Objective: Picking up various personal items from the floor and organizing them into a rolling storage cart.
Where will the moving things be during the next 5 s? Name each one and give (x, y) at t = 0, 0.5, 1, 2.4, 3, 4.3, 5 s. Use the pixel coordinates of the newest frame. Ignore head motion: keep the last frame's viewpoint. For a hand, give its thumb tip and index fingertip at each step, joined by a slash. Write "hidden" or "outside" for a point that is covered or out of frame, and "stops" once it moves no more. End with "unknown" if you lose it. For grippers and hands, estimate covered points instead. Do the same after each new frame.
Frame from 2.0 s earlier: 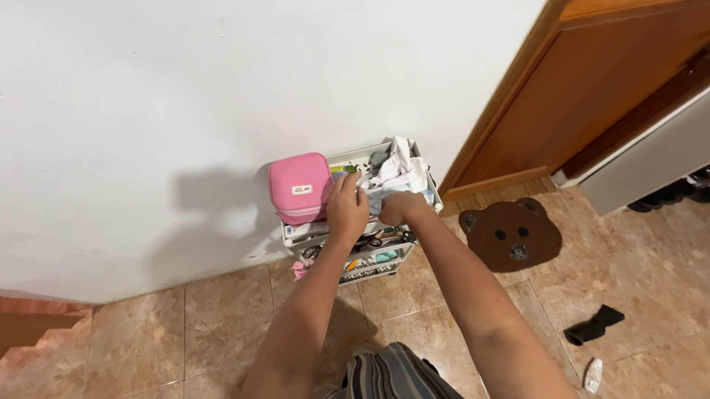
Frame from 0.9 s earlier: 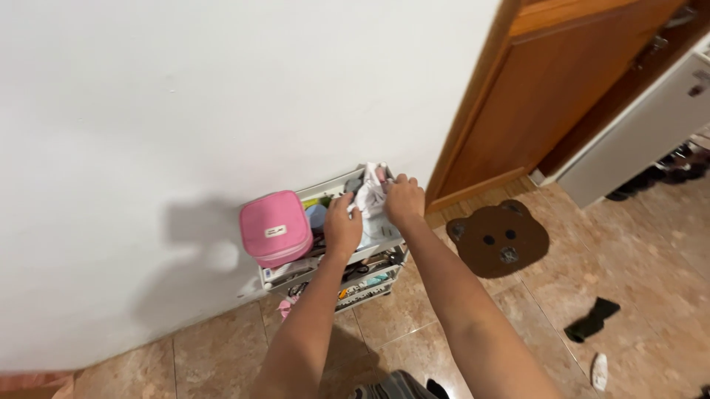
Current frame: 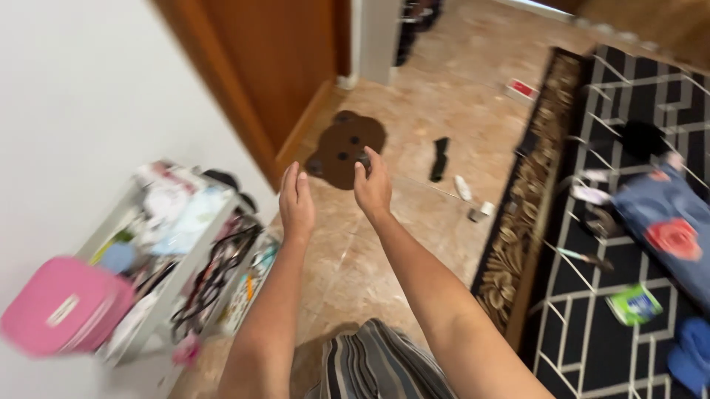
white bottle with purple label: (590, 195) (590, 195) (590, 195) (590, 195) (590, 195) (563, 163) (562, 128)
left hand: (301, 175)/(296, 163) (438, 191)/(433, 179) (525, 215)/(524, 202) (556, 169)/(552, 165) (575, 136)/(569, 134) (558, 155)/(553, 156) (553, 123)/(548, 122)
right hand: (358, 164)/(367, 148) (480, 199)/(492, 185) (571, 243)/(587, 237) (578, 213)/(592, 213) (591, 171)/(602, 172) (571, 149)/(589, 160) (583, 116)/(592, 116)

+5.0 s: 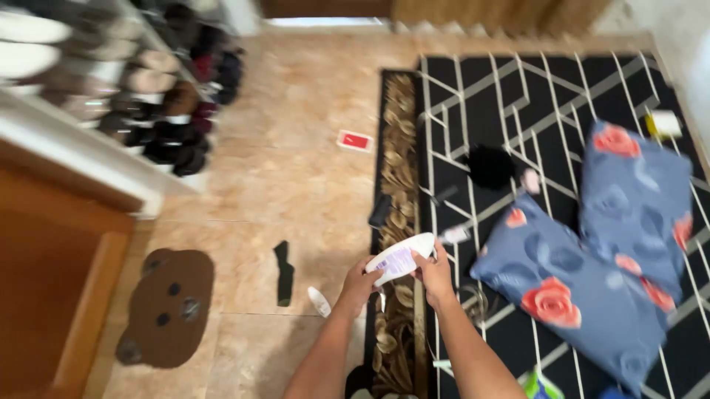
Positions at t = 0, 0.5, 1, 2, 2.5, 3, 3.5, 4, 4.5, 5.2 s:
white bottle with purple label: (399, 258) (344, 287) outside outside outside outside outside hidden hidden hidden
left hand: (381, 270)/(380, 259) (328, 304)/(317, 289) outside outside outside outside outside outside outside outside
right hand: (414, 253)/(429, 238) (359, 278)/(370, 245) (225, 387)/(226, 350) outside outside outside outside outside outside outside

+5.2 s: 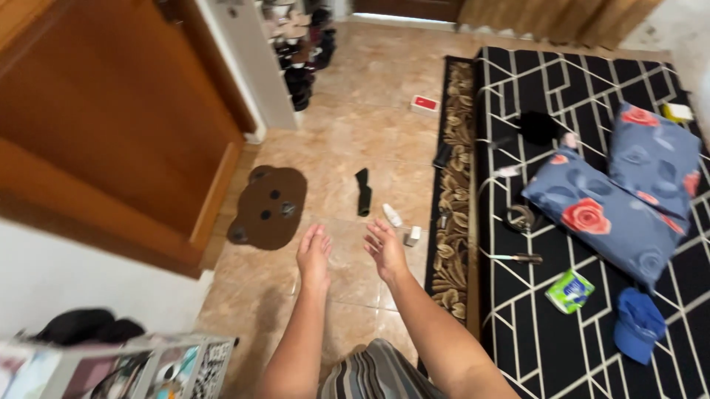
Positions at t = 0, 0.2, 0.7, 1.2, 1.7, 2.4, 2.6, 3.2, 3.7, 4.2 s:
small white box: (413, 235) (413, 235) (413, 235) (413, 235) (413, 235) (406, 231) (402, 237) (356, 257) (294, 312) (247, 345)
left hand: (319, 232)/(317, 225) (353, 218)/(351, 212) (377, 201)/(378, 198) (376, 193)/(378, 195) (398, 210)/(404, 212) (411, 216)/(403, 219) (408, 224)/(398, 227) (346, 245)/(343, 251) (287, 307)/(279, 313) (249, 338)/(243, 341)
right hand: (374, 228)/(375, 219) (412, 220)/(413, 211) (439, 200)/(444, 196) (425, 196)/(429, 196) (422, 217)/(427, 218) (414, 221)/(406, 222) (409, 225)/(402, 227) (357, 248)/(349, 249) (299, 320)/(284, 301) (260, 343)/(245, 335)

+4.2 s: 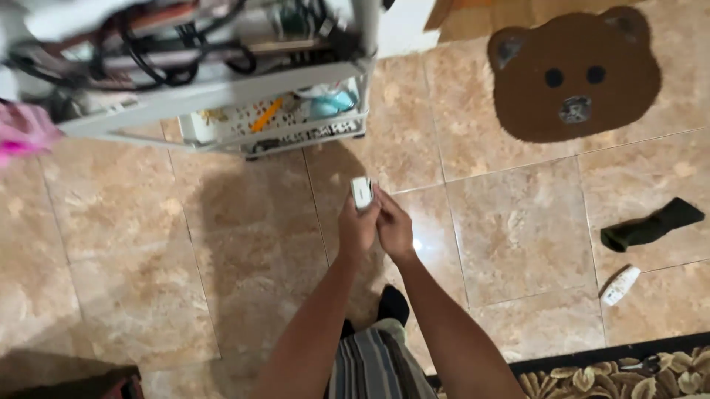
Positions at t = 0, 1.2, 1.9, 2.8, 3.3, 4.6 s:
small white box: (362, 193) (353, 151) hidden hidden hidden hidden
left hand: (377, 201)/(367, 191) (356, 148)/(349, 140) (343, 152)/(347, 146) (352, 177)/(354, 172) (445, 231)/(448, 228) (661, 246)/(649, 243)
right hand: (375, 212)/(375, 188) (364, 166)/(362, 157) (379, 146)/(366, 142) (406, 172)/(389, 167) (512, 263)/(482, 247) (683, 279)/(672, 278)

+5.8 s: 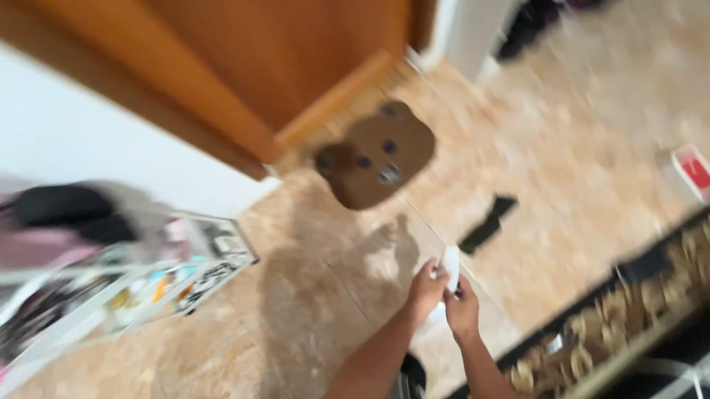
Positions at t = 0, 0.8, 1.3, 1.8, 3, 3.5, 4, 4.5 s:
small white bottle with orange label: (450, 268) (278, 264) (198, 291) (144, 288) hidden hidden hidden hidden
left hand: (448, 275)/(435, 259) (263, 268)/(266, 267) (163, 305)/(169, 298) (99, 316)/(102, 310) (62, 285)/(70, 275) (80, 296)/(98, 280) (204, 286)/(227, 270) (361, 294)/(374, 282)
right hand: (443, 287)/(447, 272) (282, 291)/(264, 274) (196, 306)/(181, 291) (133, 289)/(136, 282) (93, 271)/(97, 253) (135, 274)/(142, 260) (273, 286)/(281, 270) (424, 321)/(433, 307)

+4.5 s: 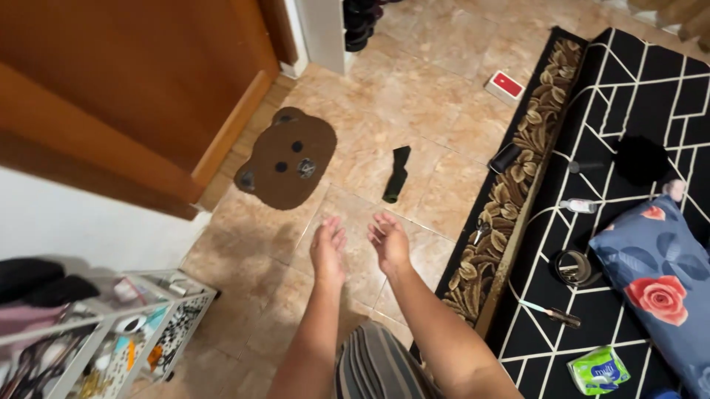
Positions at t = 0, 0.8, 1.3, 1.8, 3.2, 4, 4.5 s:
dark green sock: (396, 174) (396, 174) (396, 174) (396, 143) (294, 201) (201, 327) (164, 332)
left hand: (325, 224)/(331, 217) (382, 138)/(384, 142) (398, 151)/(399, 155) (398, 155)/(395, 155) (304, 221)/(304, 216) (222, 336)/(219, 330) (191, 342)/(189, 334)
right hand: (381, 223)/(383, 213) (432, 156)/(434, 158) (417, 160)/(419, 161) (400, 164)/(402, 156) (302, 183)/(300, 191) (228, 323)/(227, 323) (200, 324)/(195, 325)

